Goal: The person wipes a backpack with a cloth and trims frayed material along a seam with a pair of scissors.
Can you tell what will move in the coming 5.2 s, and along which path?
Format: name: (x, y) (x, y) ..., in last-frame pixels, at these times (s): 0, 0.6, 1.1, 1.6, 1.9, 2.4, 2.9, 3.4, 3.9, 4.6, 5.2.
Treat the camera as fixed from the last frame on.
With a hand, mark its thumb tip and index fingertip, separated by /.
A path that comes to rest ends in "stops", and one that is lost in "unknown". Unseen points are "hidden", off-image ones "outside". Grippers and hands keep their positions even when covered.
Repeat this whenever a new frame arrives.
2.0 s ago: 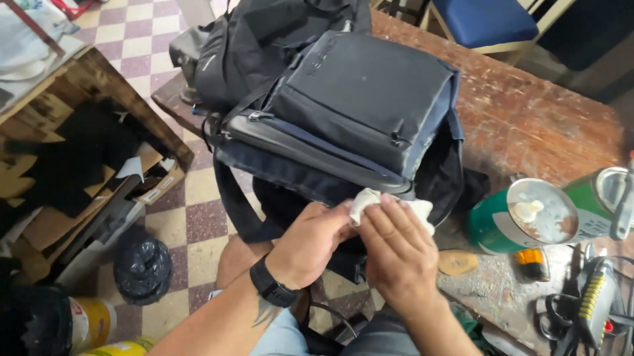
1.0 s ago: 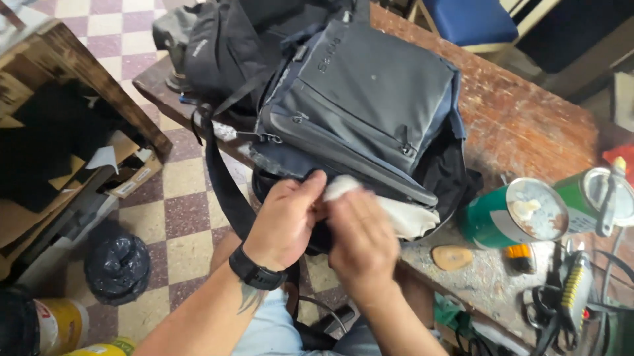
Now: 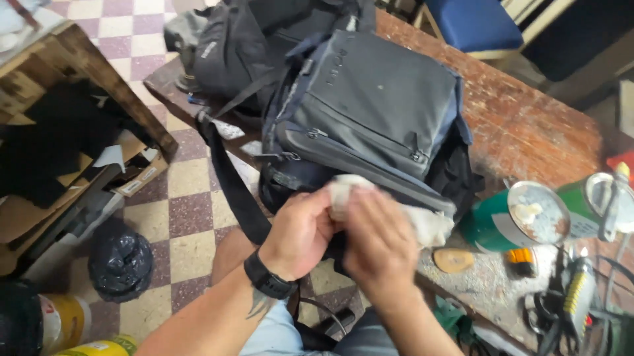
navy and grey backpack: (365, 131) (365, 129) (366, 133) (367, 135) (372, 138) (368, 140) (360, 139) (355, 141) (351, 151) (352, 148) (345, 152)
white cloth: (388, 208) (389, 206) (390, 207) (393, 212) (403, 227) (399, 212) (404, 215) (368, 213) (346, 220) (363, 226) (336, 222)
left hand: (333, 188)/(357, 184) (334, 192)/(359, 189) (337, 195)/(354, 204) (339, 198)/(358, 193) (335, 193)/(362, 214) (349, 203)/(366, 222) (306, 161)/(318, 162) (336, 174)/(343, 181) (342, 181)/(327, 198) (341, 183)/(351, 194) (341, 194)/(339, 208)
right hand: (360, 223)/(347, 207) (367, 222)/(357, 207) (371, 229)/(365, 205) (376, 225)/(362, 206) (409, 230)/(408, 218) (378, 229)/(396, 206) (397, 225)/(403, 211) (346, 239)/(352, 204) (347, 239)/(339, 221) (354, 255)/(351, 225) (340, 248)/(319, 229)

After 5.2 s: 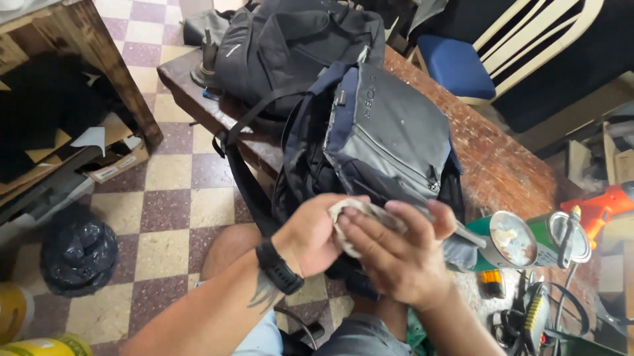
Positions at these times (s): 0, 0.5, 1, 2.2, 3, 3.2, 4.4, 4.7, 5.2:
navy and grey backpack: (376, 161) (369, 158) (368, 160) (374, 163) (336, 180) (349, 178) (337, 177) (324, 167) (321, 161)
white cloth: (362, 222) (414, 252) (355, 227) (407, 307) (430, 296) (438, 291) (388, 269) (308, 197) (278, 195)
left hand: (366, 198)/(365, 210) (352, 192)/(372, 206) (357, 202)/(355, 216) (333, 143)/(336, 144) (333, 240)/(343, 212) (325, 221)/(331, 198) (306, 192)/(313, 206) (301, 200)/(289, 152) (267, 142)/(295, 177)
right hand: (361, 246)/(346, 226) (435, 265)/(423, 238) (351, 242)/(345, 219) (415, 274)/(452, 241) (445, 245)/(457, 231) (434, 198)/(447, 185) (389, 246)/(427, 232) (315, 221)/(303, 204) (281, 180)/(273, 165)

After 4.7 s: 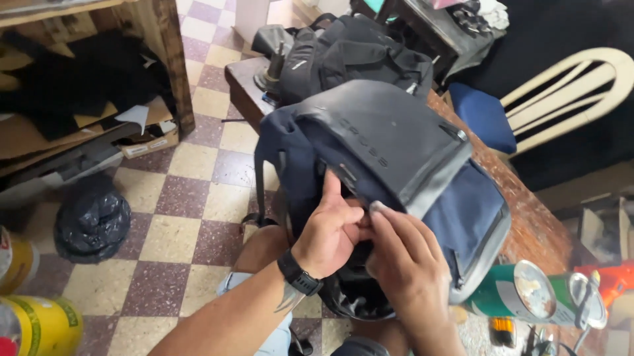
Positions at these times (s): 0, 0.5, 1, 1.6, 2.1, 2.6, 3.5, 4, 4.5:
navy and grey backpack: (386, 188) (381, 182) (384, 180) (395, 185) (392, 187) (397, 187) (398, 187) (408, 190) (409, 195)
white cloth: (378, 211) (349, 204) (391, 263) (380, 241) (391, 226) (398, 221) (415, 257) (441, 302) (481, 343)
left hand: (361, 213)/(355, 168) (332, 155)/(354, 191) (356, 167)/(370, 181) (360, 171)/(359, 184) (371, 177)/(375, 160) (383, 189)/(387, 165) (413, 225)/(414, 247) (414, 221)/(425, 247) (419, 220)/(440, 251)
right hand: (380, 234)/(374, 216) (353, 191)/(349, 176) (388, 237)/(382, 220) (389, 225)/(386, 216) (390, 197)/(391, 190) (397, 197)/(397, 187) (417, 260)/(415, 242) (453, 299)/(450, 285) outside/(507, 342)

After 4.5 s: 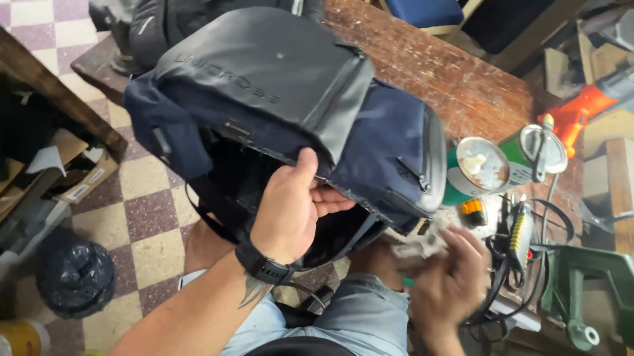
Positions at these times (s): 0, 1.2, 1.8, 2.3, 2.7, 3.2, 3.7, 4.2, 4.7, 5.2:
navy and grey backpack: (287, 127) (300, 119) (296, 117) (299, 121) (298, 121) (302, 119) (300, 119) stops
white cloth: (424, 243) (388, 222) (382, 210) (379, 213) (383, 220) (385, 214) (378, 203) (368, 198) (365, 196) (360, 194)
left hand: (310, 149)/(347, 172) (373, 166)/(376, 190) (369, 169)/(370, 189) (366, 179)/(367, 194) (377, 175)/(379, 194) (372, 178)/(378, 194) (371, 174)/(378, 194) (368, 168)/(382, 192) (365, 168)/(379, 188) (357, 168)/(369, 193)
right hand: (449, 248)/(446, 233) (390, 209)/(388, 205) (386, 217)/(386, 204) (383, 220)/(378, 208) (391, 223)/(386, 211) (395, 224)/(388, 207) (387, 221)/(381, 200) (375, 210)/(365, 190) (376, 213)/(366, 192) (365, 204)/(360, 188)

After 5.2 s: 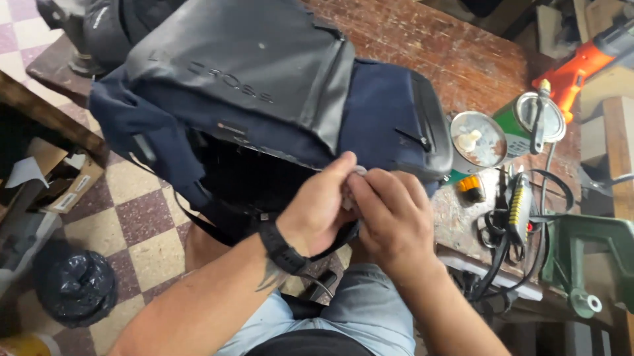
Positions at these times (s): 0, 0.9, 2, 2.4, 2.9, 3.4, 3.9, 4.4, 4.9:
navy and grey backpack: (279, 107) (277, 106) (280, 108) (282, 103) (289, 113) (302, 122) stops
white cloth: (352, 188) (352, 188) (352, 180) (367, 191) (429, 216) (433, 210) (414, 213) (430, 214) (415, 213)
left hand: (348, 157)/(362, 183) (350, 158)/(367, 177) (340, 152)/(354, 177) (344, 146)/(362, 177) (326, 150)/(357, 161) (415, 181)/(420, 211) (391, 190)/(395, 208) (405, 187)/(410, 211) (400, 187)/(406, 208)
right hand: (357, 199)/(351, 182) (354, 189)/(349, 178) (360, 193)/(352, 175) (373, 204)/(368, 178) (451, 210)/(448, 204) (439, 208)/(444, 205) (419, 213)/(412, 212) (440, 212)/(432, 210) (430, 228)/(410, 219)

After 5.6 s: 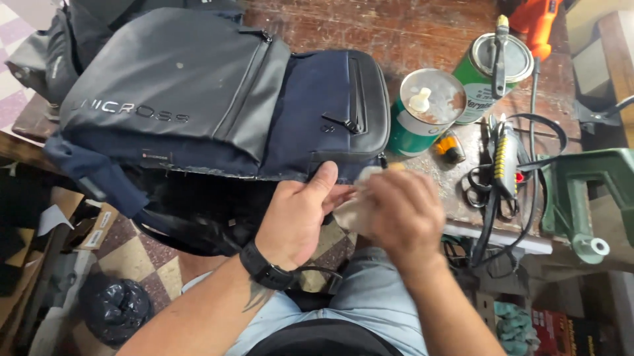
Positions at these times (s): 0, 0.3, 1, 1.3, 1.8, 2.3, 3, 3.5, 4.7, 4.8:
navy and grey backpack: (220, 124) (224, 125) (230, 128) (249, 131) (261, 132) (260, 131) (255, 135) (244, 131) (254, 135) (256, 137)
white cloth: (359, 203) (361, 186) (375, 187) (382, 179) (384, 182) (372, 193) (384, 185) (373, 192) (399, 193) (387, 201)
left hand: (337, 163)/(357, 187) (329, 175)/(346, 191) (359, 167)/(358, 162) (355, 174)/(357, 162) (348, 171)/(351, 160) (350, 176)/(357, 173) (351, 181)/(361, 178) (350, 179)/(356, 175) (344, 188)/(358, 206) (341, 191)/(329, 234)
right hand: (374, 188)/(363, 185) (371, 191)/(363, 189) (387, 195)/(383, 186) (393, 176)/(391, 165) (403, 167)/(393, 164) (381, 196)/(372, 197) (392, 181)/(382, 180) (387, 204)/(369, 191) (413, 184)/(407, 179) (407, 175)/(397, 173)

